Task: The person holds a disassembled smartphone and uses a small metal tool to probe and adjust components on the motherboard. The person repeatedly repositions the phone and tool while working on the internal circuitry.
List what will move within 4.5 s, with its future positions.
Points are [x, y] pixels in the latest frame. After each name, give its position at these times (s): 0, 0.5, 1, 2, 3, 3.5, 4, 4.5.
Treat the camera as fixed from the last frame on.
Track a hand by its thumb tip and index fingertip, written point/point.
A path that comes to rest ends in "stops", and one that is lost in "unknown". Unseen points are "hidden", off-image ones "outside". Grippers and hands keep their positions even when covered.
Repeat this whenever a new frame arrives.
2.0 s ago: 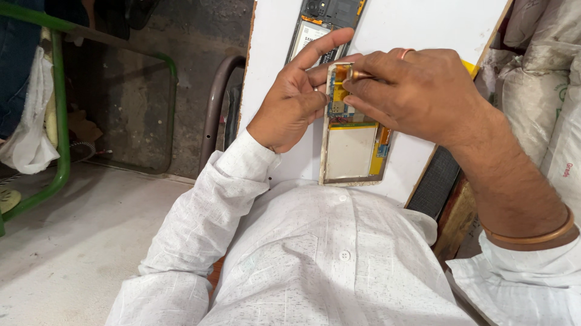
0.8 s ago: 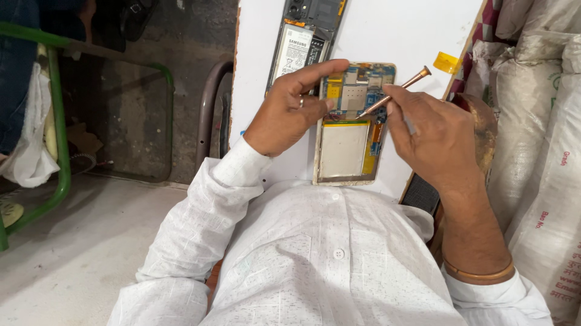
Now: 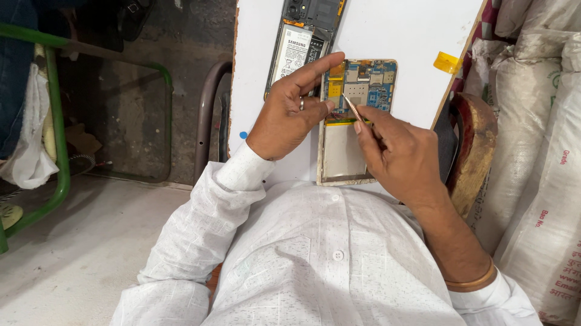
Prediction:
copper precision screwdriver: [363, 122] [361, 120] [346, 116] [369, 127] [370, 125] [367, 125] [349, 111] [348, 113]
left hand: [332, 106]/[341, 55] [333, 105]/[341, 54] [328, 112]/[344, 58] [338, 112]/[345, 51] [337, 109]/[344, 54] [335, 94]/[346, 54] [350, 85]/[333, 61] [342, 85]/[326, 86]
right hand: [359, 125]/[361, 107] [356, 123]/[359, 103] [348, 121]/[346, 106] [362, 124]/[354, 113] [363, 124]/[356, 113] [359, 119]/[352, 110] [350, 124]/[349, 113] [347, 126]/[345, 115]

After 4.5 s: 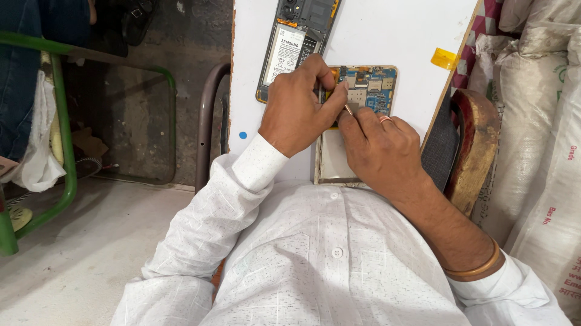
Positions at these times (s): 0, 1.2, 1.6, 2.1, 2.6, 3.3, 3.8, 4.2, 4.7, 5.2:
opened tablet with blue motherboard: [356, 122] [358, 129] [357, 130] [356, 131] [360, 130] [366, 132] [369, 123] [365, 132] stops
copper precision screwdriver: [350, 111] [352, 58] [350, 50] [350, 49] [365, 73] [430, 20] outside [551, 31] [526, 36] [465, 80]
strip of yellow tape: [338, 89] [338, 89] [343, 97] [341, 96] [347, 96] [407, 30] outside [457, 8] stops
left hand: [343, 83]/[327, 85] [345, 95]/[325, 57] [356, 117]/[337, 66] [352, 117]/[338, 71] [354, 120]/[341, 63] [357, 122]/[349, 68] [359, 111]/[352, 58] [356, 114]/[351, 68] [355, 105]/[352, 65] [343, 86]/[358, 73]
right hand: [348, 125]/[346, 114] [357, 84]/[351, 74] [354, 83]/[357, 70] [345, 79]/[358, 71] [361, 88]/[347, 82] outside/[433, 15] [461, 3]/outside [518, 13]/[511, 3] [503, 9]/outside [444, 96]/[438, 85]

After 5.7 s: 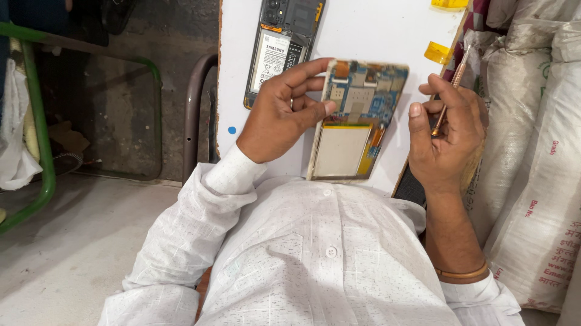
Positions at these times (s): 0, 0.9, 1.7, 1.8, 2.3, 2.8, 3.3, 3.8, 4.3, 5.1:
opened tablet with blue motherboard: [357, 120] [371, 120] [399, 111] [399, 109] [383, 111] [359, 116] [357, 118] [358, 116] [376, 113] [350, 120]
copper precision screwdriver: [450, 92] [410, 138] [433, 136] [433, 135] [419, 137] [395, 143] [392, 144] [391, 142] [409, 139] [390, 142]
black Samsung phone with exposed battery: [283, 45] [283, 45] [289, 56] [294, 64] [300, 72] stops
left hand: [333, 106]/[333, 57] [334, 101]/[330, 54] [292, 110]/[275, 82] [301, 118]/[283, 89] [310, 110]/[300, 79] [322, 104]/[322, 72] [319, 106]/[318, 77] [353, 160]/[353, 130] [399, 294]/[414, 290] [324, 96]/[311, 36]
right hand: [415, 102]/[434, 77] [410, 110]/[399, 95] [443, 107]/[428, 100] [442, 106]/[429, 97] [427, 107]/[416, 97] [397, 117]/[388, 105] [394, 119]/[385, 106] [391, 117]/[383, 104] [411, 116]/[406, 106] [391, 117]/[380, 103]

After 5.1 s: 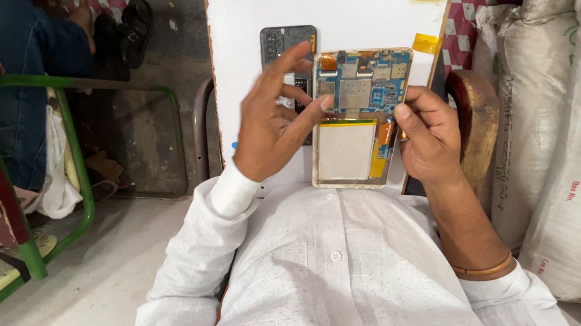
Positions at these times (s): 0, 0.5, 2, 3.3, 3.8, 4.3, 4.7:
opened tablet with blue motherboard: [360, 118] [366, 117] [381, 103] [356, 100] [352, 106] stops
copper precision screwdriver: [404, 135] [410, 134] [420, 126] [391, 96] [395, 108] [399, 109] [400, 109]
left hand: [327, 98]/[306, 42] [336, 99]/[328, 49] [326, 122]/[328, 82] [339, 114]/[328, 87] [330, 127]/[318, 98] [325, 128]/[316, 94] [320, 122]/[313, 84]
right hand: [402, 109]/[389, 97] [407, 108]/[396, 99] [426, 99]/[413, 91] [371, 101]/[374, 73] [382, 122]/[378, 85] [382, 135]/[377, 86] [377, 133]/[377, 78]

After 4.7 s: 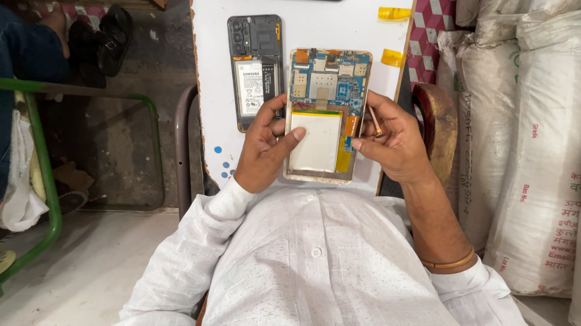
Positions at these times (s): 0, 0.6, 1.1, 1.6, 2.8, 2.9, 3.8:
copper precision screwdriver: [374, 120] [368, 101] [383, 91] [379, 102] [387, 118] [389, 121] [381, 121]
left hand: [300, 131]/[293, 95] [297, 127]/[283, 86] [304, 135]/[289, 89] [311, 143]/[290, 93] [302, 139]/[286, 91] stops
right hand: [354, 142]/[353, 91] [353, 118]/[355, 92] [378, 109]/[365, 97] [351, 120]/[364, 117] [356, 135]/[366, 130] [353, 143]/[365, 133] [358, 151]/[366, 113]

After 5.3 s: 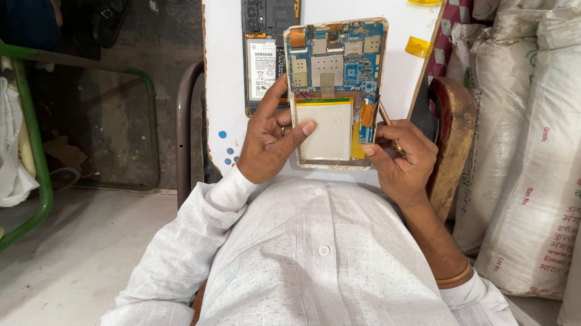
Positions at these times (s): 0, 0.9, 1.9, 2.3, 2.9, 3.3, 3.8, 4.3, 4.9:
opened tablet with blue motherboard: [335, 94] [343, 97] [342, 97] [343, 101] [346, 105] [346, 105] [340, 107] stops
copper precision screwdriver: [388, 122] [390, 119] [391, 113] [399, 111] [384, 109] [382, 108] [376, 109] stops
left hand: [309, 125]/[290, 73] [317, 123]/[300, 72] [314, 120]/[302, 71] [316, 123]/[305, 73] [317, 128]/[307, 76] [316, 129]/[305, 77] [325, 133]/[299, 82] [339, 130]/[328, 88] [336, 130]/[327, 88]
right hand: [364, 146]/[374, 134] [366, 137]/[374, 130] [384, 126]/[375, 126] [403, 122]/[398, 100] [392, 117]/[387, 102] [385, 113]/[381, 99] [372, 112]/[371, 98] [363, 112]/[368, 102] [365, 111]/[369, 101]

